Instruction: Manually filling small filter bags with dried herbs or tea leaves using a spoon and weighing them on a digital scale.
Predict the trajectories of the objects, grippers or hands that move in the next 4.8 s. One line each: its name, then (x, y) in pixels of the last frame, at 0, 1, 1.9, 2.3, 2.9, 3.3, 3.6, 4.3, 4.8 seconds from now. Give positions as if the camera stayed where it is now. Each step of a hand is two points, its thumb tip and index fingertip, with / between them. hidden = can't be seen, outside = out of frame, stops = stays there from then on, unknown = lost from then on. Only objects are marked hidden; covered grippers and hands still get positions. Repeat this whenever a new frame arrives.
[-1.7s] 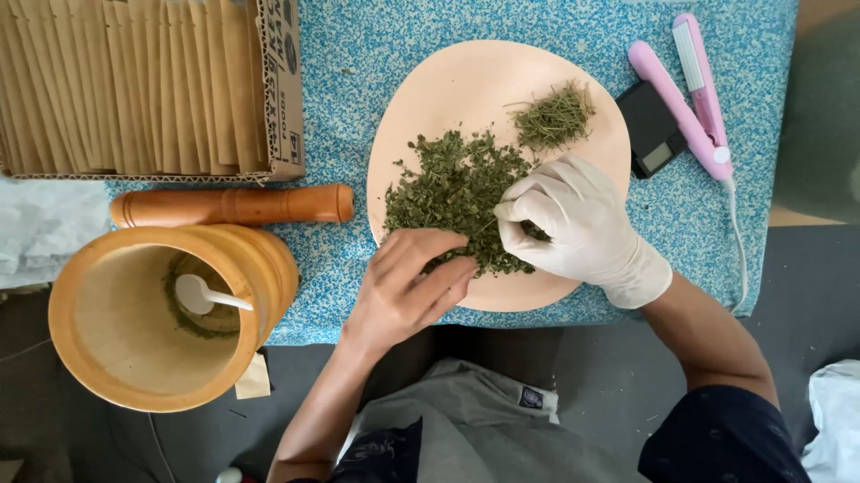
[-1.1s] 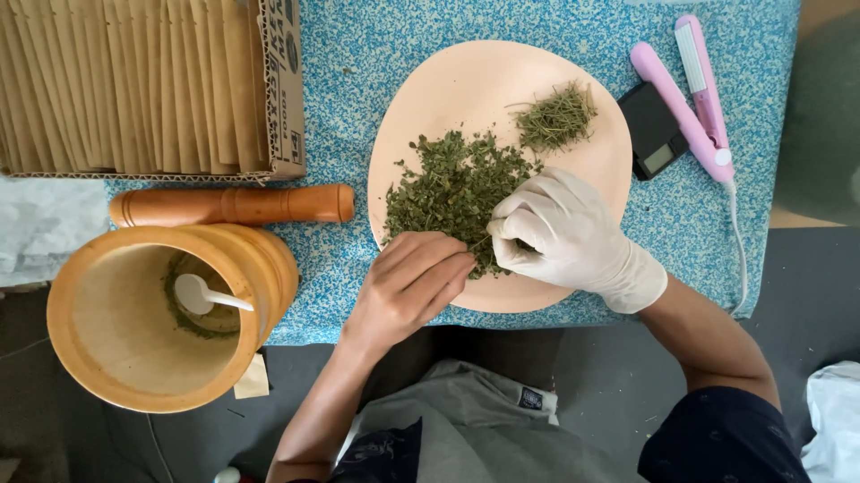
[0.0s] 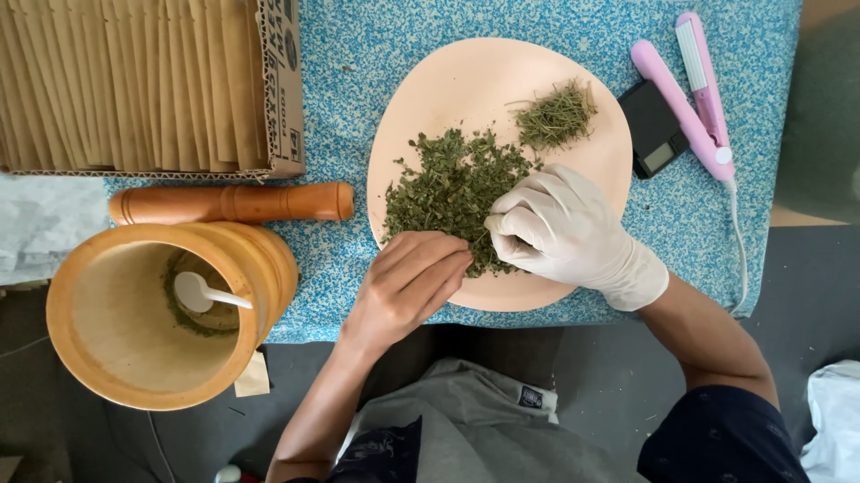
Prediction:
left hand: (469, 265)/(472, 259) (470, 264)/(475, 258) (462, 264)/(470, 264) (466, 258)/(475, 259) (461, 258)/(464, 254) (463, 258)/(466, 252) (464, 257)/(467, 253) (456, 255)/(459, 245) (446, 243)/(457, 235)
right hand: (507, 207)/(512, 233) (509, 208)/(510, 234) (505, 204)/(508, 228) (489, 219)/(491, 236) (478, 220)/(481, 226) (465, 252)/(466, 231) (467, 247)/(477, 242) (585, 105)/(574, 123) (605, 90)/(599, 96)

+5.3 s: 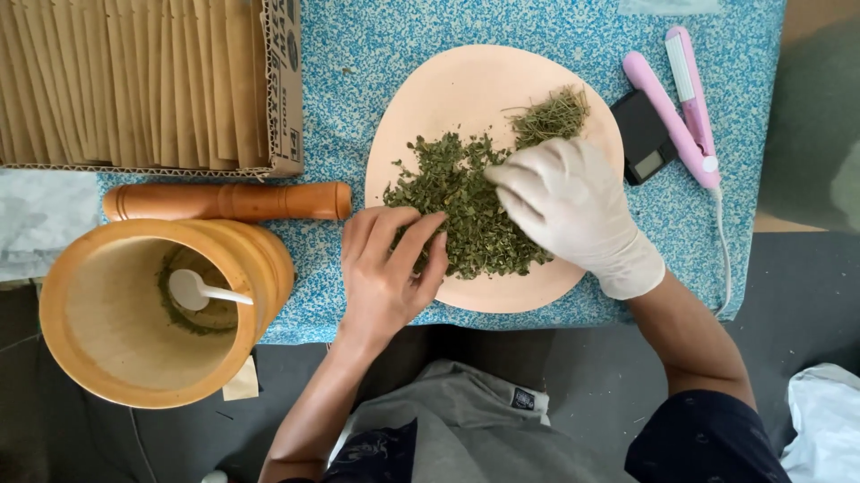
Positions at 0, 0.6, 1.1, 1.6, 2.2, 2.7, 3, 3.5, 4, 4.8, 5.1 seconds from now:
left hand: (439, 231)/(442, 219) (441, 230)/(445, 218) (456, 242)/(459, 235) (447, 243)/(450, 241) (454, 245)/(454, 246) (445, 245)/(448, 233) (441, 246)/(448, 234) (432, 243)/(447, 228) (428, 243)/(445, 232) (470, 259)/(473, 250) (478, 260)/(486, 267)
right hand: (496, 186)/(497, 182) (491, 180)/(491, 177) (464, 229)/(466, 229) (465, 225)/(467, 226) (463, 236)/(464, 234) (583, 96)/(583, 104) (582, 104)/(577, 87) (522, 239)/(511, 229) (497, 227)/(491, 215) (487, 245)/(493, 242) (477, 255)/(485, 250)

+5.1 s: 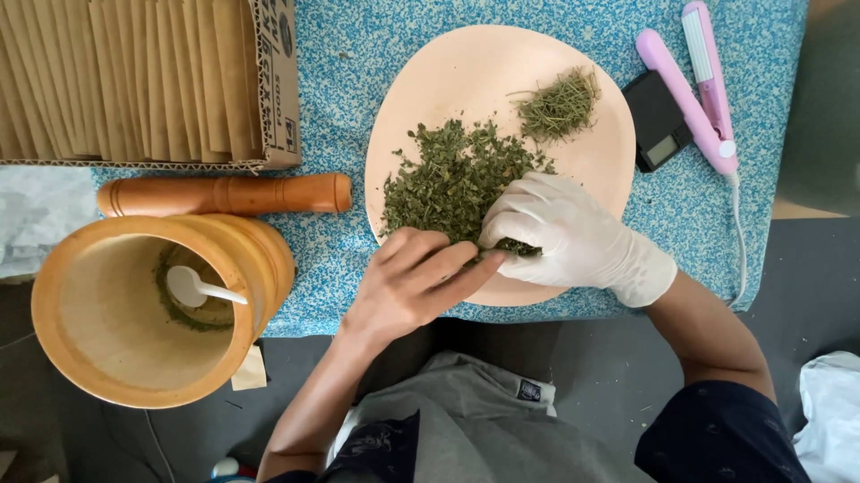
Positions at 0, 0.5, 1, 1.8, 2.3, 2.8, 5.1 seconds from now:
left hand: (483, 255)/(492, 262) (467, 259)/(473, 263) (465, 259)/(470, 254) (464, 254)/(459, 232) (464, 258)/(467, 239) (469, 264)/(470, 253) (434, 236)/(444, 215)
right hand: (482, 248)/(491, 243) (478, 245)/(482, 239) (474, 254)/(482, 238) (599, 86)/(589, 101) (636, 137)/(630, 139) (550, 204)/(571, 200) outside

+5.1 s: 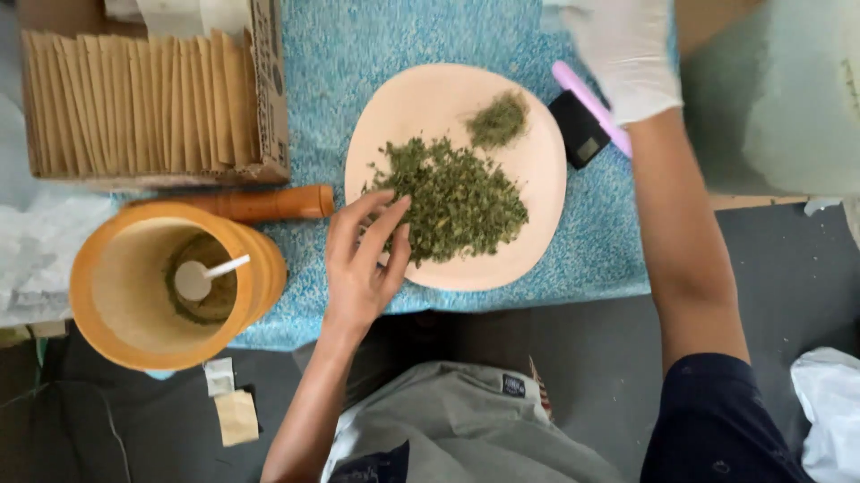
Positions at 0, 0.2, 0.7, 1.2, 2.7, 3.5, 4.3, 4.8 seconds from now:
white filter bag: hidden hidden (487, 180) (429, 211) (392, 215) (449, 244) (438, 232) (444, 225)
left hand: (403, 224)/(408, 203) (398, 224)/(403, 201) (436, 219)/(427, 161) (416, 227)/(416, 221) (407, 238)/(412, 231) (440, 257)/(461, 189) (452, 237)/(449, 194) (445, 241)/(438, 185)
right hand: (569, 10)/(555, 19) (563, 1)/(555, 19) (529, 137)/(524, 145) (458, 211)/(460, 199) (426, 234)/(412, 225) (463, 244)/(463, 243) (510, 223)/(475, 220) (226, 290)/(259, 269)

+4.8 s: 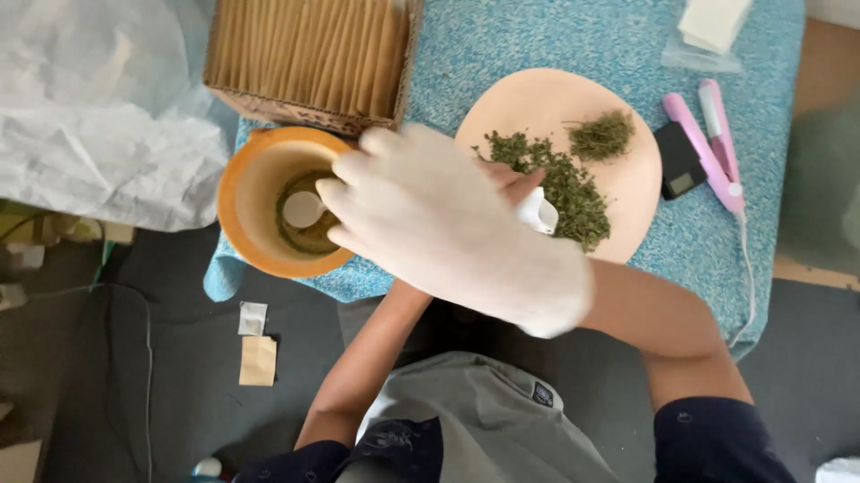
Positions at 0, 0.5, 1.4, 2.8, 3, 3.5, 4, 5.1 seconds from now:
white plastic spoon: (308, 208) (317, 193) (605, 214) (600, 196) (593, 195) (600, 195) (652, 201) (615, 200)
white filter bag: (537, 212) (532, 218) (511, 214) (534, 197) (533, 200) (533, 204) (527, 200) (530, 189)
left hand: (527, 230)/(537, 175) (524, 238)/(525, 188) (527, 227)/(522, 178) (551, 221)/(553, 162) (549, 224)/(551, 165) (549, 225)/(552, 172) (541, 217)/(545, 167) (542, 212)/(545, 157)
right hand: (340, 215)/(372, 204) (427, 219)/(414, 222) (634, 212)/(641, 222) (638, 202)/(627, 191) (622, 197)/(622, 191) (644, 187)/(658, 190) (703, 188)/(700, 191) (647, 204)/(650, 202)

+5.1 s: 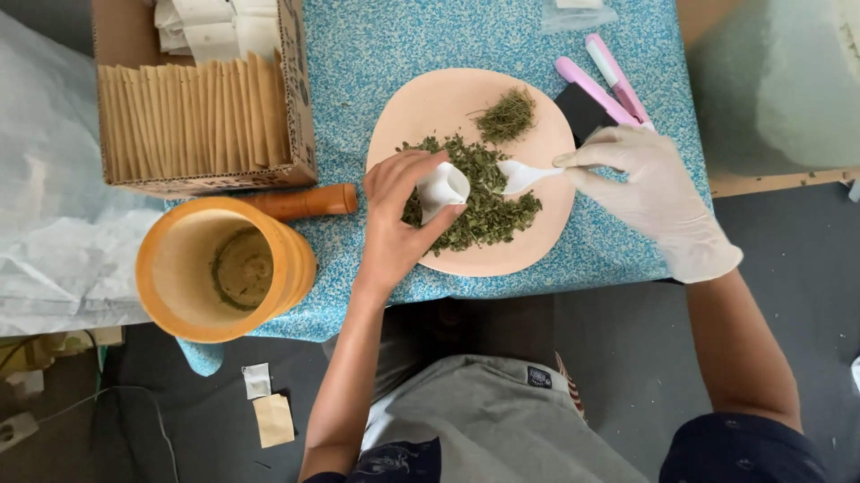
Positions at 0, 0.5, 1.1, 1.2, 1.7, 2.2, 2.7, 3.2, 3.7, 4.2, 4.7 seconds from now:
white plastic spoon: (535, 174) (503, 180) (462, 197) (468, 199) (471, 190) (549, 185) (528, 200) stops
white filter bag: (442, 190) (441, 197) (442, 196) (442, 200) (438, 194) (410, 182) (427, 187) (369, 239) (355, 269) (363, 273) (568, 203)
small black digital scale: (585, 114) (585, 114) (585, 114) (585, 114) (585, 114) (585, 114) (585, 114) (585, 114) (569, 141) (588, 151) (631, 171)
left hand: (462, 208)/(443, 158) (468, 213)/(454, 163) (465, 214)/(450, 166) (465, 214)/(450, 166) (455, 209)/(440, 166) (410, 179)/(438, 141) (440, 191)/(449, 141) (382, 242)/(378, 200) (352, 258)/(364, 228) (350, 259)/(380, 235) (567, 200)/(588, 149)
right hand: (561, 170)/(563, 167) (552, 165)/(540, 158) (519, 162)/(528, 162) (532, 168)/(530, 154) (546, 140)/(577, 155) (584, 169)/(591, 162) (626, 156)/(614, 143) (627, 141)/(607, 121) (550, 155)/(534, 77) (588, 186)/(575, 113) (587, 247)/(586, 202)

